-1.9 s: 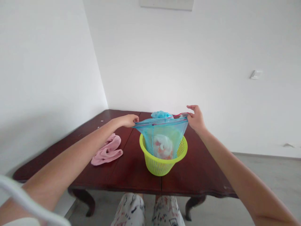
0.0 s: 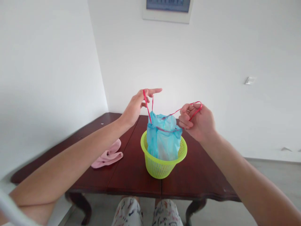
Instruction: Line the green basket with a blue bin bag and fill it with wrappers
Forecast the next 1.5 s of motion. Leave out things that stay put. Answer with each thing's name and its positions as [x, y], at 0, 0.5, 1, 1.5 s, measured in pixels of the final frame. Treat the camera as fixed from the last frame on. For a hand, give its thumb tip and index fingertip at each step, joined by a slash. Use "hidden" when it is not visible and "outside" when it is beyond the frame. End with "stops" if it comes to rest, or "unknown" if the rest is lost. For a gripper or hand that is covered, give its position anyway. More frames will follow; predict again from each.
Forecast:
blue drawstring bin bag: [164, 138] [169, 136] [168, 146] [164, 143]
left hand: [148, 88]/[160, 92] [163, 95]/[162, 79] [192, 109]/[177, 121] [168, 98]/[170, 110]
right hand: [190, 100]/[185, 112] [201, 89]/[197, 101] [184, 101]/[180, 106] [171, 131]/[178, 141]

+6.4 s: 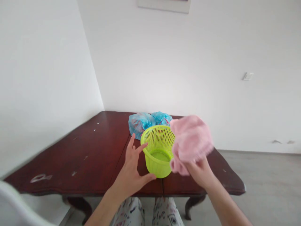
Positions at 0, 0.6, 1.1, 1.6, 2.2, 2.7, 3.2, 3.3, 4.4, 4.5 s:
green plastic basket: [159, 151] [167, 150] [167, 149] [167, 148] [163, 151] stops
pink cloth: [190, 143] [169, 150] [171, 153] [173, 156] [133, 140] [107, 151] [108, 153] [107, 149] stops
left hand: [155, 175]/[144, 147] [165, 164]/[149, 148] [165, 161]/[150, 147] [165, 159]/[150, 146] unknown
right hand: [169, 143]/[172, 130] [171, 143]/[168, 142] unknown

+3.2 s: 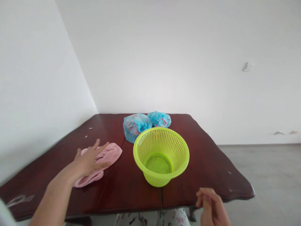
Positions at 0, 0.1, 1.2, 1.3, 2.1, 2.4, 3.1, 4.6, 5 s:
left hand: [112, 151]/[112, 143] [124, 140]/[127, 136] [157, 116]/[157, 117] [158, 117]/[158, 117] [157, 114]/[152, 116] [158, 114]/[152, 115] [154, 117]/[156, 117] [154, 120]/[156, 118] [157, 120]/[155, 115]
right hand: [208, 190]/[205, 188] [209, 171]/[205, 170] [175, 122]/[175, 125] [167, 117]/[167, 119] [162, 116]/[163, 114] [157, 118]/[159, 119] [164, 111]/[166, 114] [163, 112]/[164, 115] [171, 112]/[172, 113]

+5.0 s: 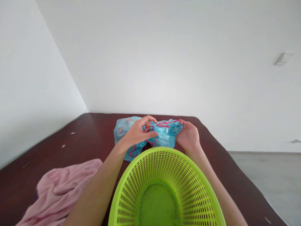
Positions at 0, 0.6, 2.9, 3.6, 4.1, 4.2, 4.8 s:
blue drawstring bin bag: [165, 134] [165, 132] [160, 135] [159, 135] [153, 134] stops
left hand: [159, 134]/[157, 124] [112, 100]/[119, 120] [144, 111]/[144, 122] [144, 119]/[140, 127] [116, 103]/[125, 116] [116, 107]/[127, 113] [145, 114]/[146, 112]
right hand: [180, 121]/[182, 123] [187, 119]/[189, 121] [173, 121]/[176, 127] [178, 119]/[182, 121] [186, 125]/[185, 120] [191, 123]/[192, 116] [162, 137]/[159, 141]

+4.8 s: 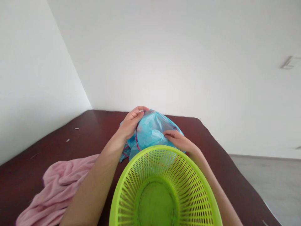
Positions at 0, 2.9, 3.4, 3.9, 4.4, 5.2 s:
blue drawstring bin bag: [155, 132] [176, 136] [170, 141] [167, 138] [167, 141] [161, 153]
white and orange wrapper bundle: hidden hidden [175, 124] [203, 118] [230, 124] [164, 129]
left hand: [147, 112]/[148, 111] [163, 144]/[167, 134] unknown

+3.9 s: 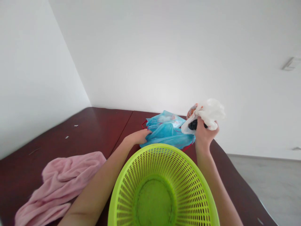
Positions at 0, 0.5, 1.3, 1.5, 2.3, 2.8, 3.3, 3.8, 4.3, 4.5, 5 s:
blue drawstring bin bag: [167, 136] [167, 139] [161, 151] [161, 151] [161, 151] [161, 151] [161, 151] [161, 151] [161, 151] [161, 151] [180, 159]
white and orange wrapper bundle: [204, 117] [231, 123] [163, 127] [159, 124] [162, 123] [164, 129] [166, 135] [159, 132] [126, 132] [114, 131] [101, 152]
left hand: [145, 141]/[152, 136] [149, 140]/[155, 133] [164, 141]/[164, 115] [158, 130]/[159, 119] [160, 130]/[161, 124] [165, 137]/[167, 126] [173, 153]/[169, 123] [168, 136]/[162, 127] unknown
right hand: [199, 116]/[203, 115] [224, 119]/[236, 115] [157, 131]/[159, 125] [159, 130]/[160, 122] [161, 126]/[166, 118] [164, 128]/[165, 124] [177, 119]/[162, 125] [168, 120]/[162, 123] [177, 127]/[173, 129] [179, 147]/[183, 142] [190, 144]/[191, 144]

